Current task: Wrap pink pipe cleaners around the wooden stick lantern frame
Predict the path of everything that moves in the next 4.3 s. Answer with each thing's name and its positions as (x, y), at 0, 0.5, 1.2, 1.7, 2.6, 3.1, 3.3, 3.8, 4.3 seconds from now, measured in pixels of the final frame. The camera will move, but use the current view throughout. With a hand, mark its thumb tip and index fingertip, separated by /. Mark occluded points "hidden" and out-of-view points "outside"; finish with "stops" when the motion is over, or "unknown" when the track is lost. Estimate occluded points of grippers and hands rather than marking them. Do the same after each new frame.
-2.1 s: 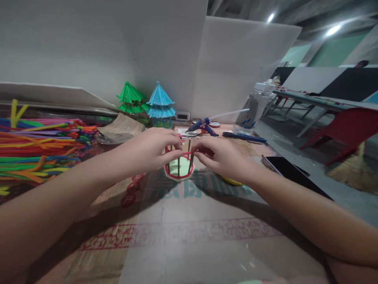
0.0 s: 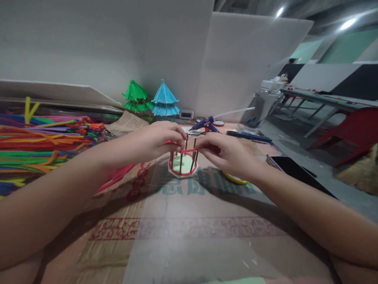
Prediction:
left hand: (182, 145)/(183, 152) (183, 147)/(184, 152) (186, 148)/(186, 152) (185, 149)/(184, 153) stops

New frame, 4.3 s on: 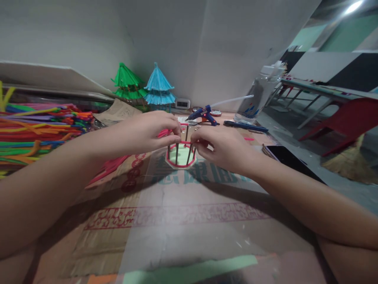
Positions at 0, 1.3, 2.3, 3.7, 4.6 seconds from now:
long pink pipe cleaner: (185, 143) (208, 131) (195, 19) (220, 112) (191, 152)
scissors with yellow and orange handles: (232, 169) (232, 169) (220, 149) (224, 151) (230, 135)
left hand: (183, 140)/(179, 144) (204, 152)/(226, 121) (164, 68)/(160, 83) (196, 124)/(186, 132) (190, 117)/(184, 123)
right hand: (197, 141)/(193, 147) (217, 119)/(216, 128) (227, 157)/(222, 147) (222, 178)/(202, 151) (216, 142)/(214, 133)

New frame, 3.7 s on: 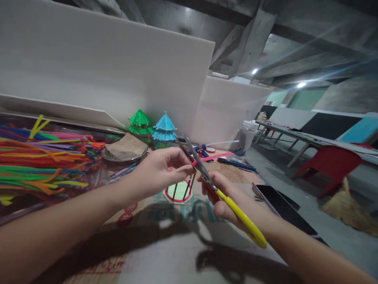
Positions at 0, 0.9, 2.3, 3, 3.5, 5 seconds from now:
long pink pipe cleaner: (213, 157) (188, 188) stops
scissors with yellow and orange handles: (216, 189) (221, 175) (210, 186) stops
blue hot glue gun: (201, 151) (201, 151) (198, 151) (219, 149) (215, 162) (212, 166)
left hand: (196, 167)/(187, 171) (191, 160)/(186, 163) (172, 141)/(179, 138) (175, 173)/(176, 175) (170, 172)/(169, 175) (171, 174)/(171, 177)
right hand: (213, 213)/(198, 188) (210, 182)/(209, 171) (196, 157)/(198, 156) (210, 161)/(210, 160) (208, 172)/(208, 178) (204, 179)/(202, 170)

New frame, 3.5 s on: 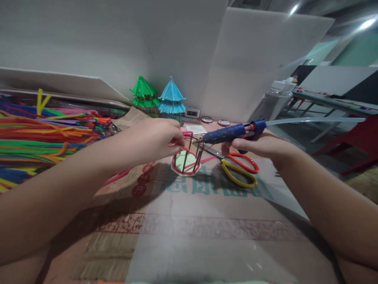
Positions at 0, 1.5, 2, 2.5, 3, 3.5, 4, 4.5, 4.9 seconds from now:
blue hot glue gun: (235, 133) (228, 139) (229, 138) (232, 135) (232, 139) (231, 139) (230, 140) hidden hidden
left hand: (180, 145)/(180, 150) (181, 147)/(181, 151) (180, 146)/(181, 151) (175, 143)/(177, 149) (172, 141)/(176, 148) unknown
right hand: (227, 144)/(225, 152) (220, 153)/(217, 143) (219, 152)/(216, 141) (228, 145)/(223, 151) (228, 148)/(225, 153) (225, 148)/(228, 151) (224, 148)/(226, 148) (224, 149)/(223, 145) (223, 149)/(225, 148)

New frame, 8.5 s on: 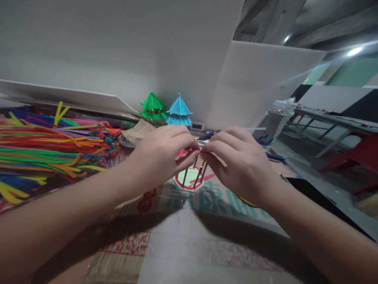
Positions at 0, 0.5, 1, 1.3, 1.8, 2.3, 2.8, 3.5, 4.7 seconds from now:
short pink pipe cleaner piece: (199, 151) (204, 149) (194, 165) (195, 165) (195, 165) (196, 164) (202, 168) stops
left hand: (198, 150)/(194, 152) (186, 165)/(198, 149) (188, 169)/(196, 160) (190, 170)/(198, 158) (189, 171)/(198, 156) (188, 165)/(198, 155) (203, 164)/(199, 164) (201, 162)/(200, 162) (201, 164)/(198, 166)
right hand: (202, 151)/(202, 159) (210, 148)/(209, 153) (206, 158)/(207, 165) (204, 162)/(203, 167) (202, 163)/(203, 167) (224, 147)/(232, 166) (207, 183)/(207, 183) (203, 182)/(197, 178) (197, 181)/(201, 194)

